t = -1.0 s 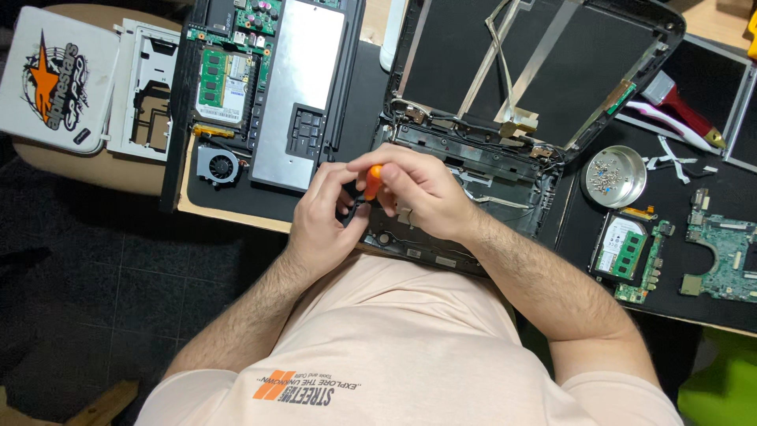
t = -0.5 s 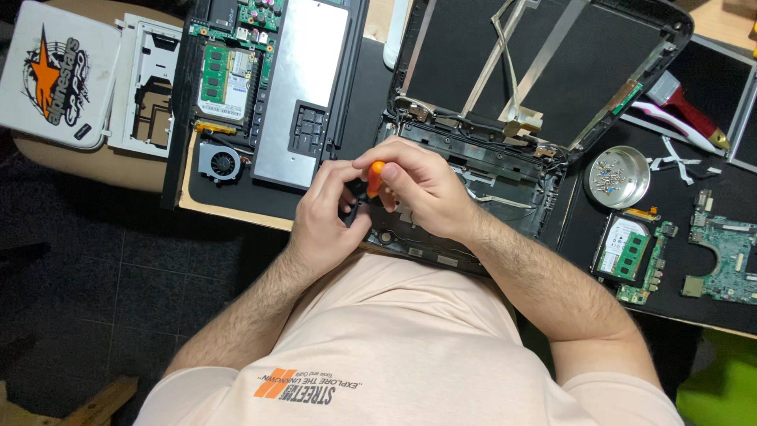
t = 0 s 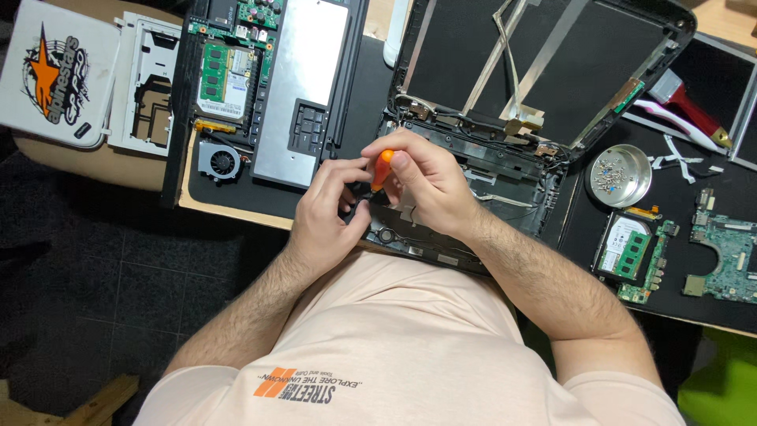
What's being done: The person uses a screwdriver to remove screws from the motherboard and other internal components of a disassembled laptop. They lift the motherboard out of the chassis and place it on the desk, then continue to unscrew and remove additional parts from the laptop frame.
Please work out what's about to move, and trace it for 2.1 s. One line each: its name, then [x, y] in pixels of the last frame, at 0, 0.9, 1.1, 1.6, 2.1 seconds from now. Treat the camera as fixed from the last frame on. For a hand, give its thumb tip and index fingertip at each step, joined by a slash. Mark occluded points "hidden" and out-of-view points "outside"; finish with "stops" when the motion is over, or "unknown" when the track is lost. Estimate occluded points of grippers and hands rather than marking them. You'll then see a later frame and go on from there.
orange-handled screwdriver: [381, 172] [394, 172] [395, 171] [410, 191] [396, 218]
left hand: [362, 199]/[369, 176] [373, 195]/[360, 194] [375, 194]/[362, 195] [361, 184]/[363, 201] [354, 196]/[361, 207]
right hand: [397, 151]/[364, 153] [402, 145]/[378, 147] [403, 144]/[378, 144] [363, 202]/[370, 185] [367, 213]/[370, 206]

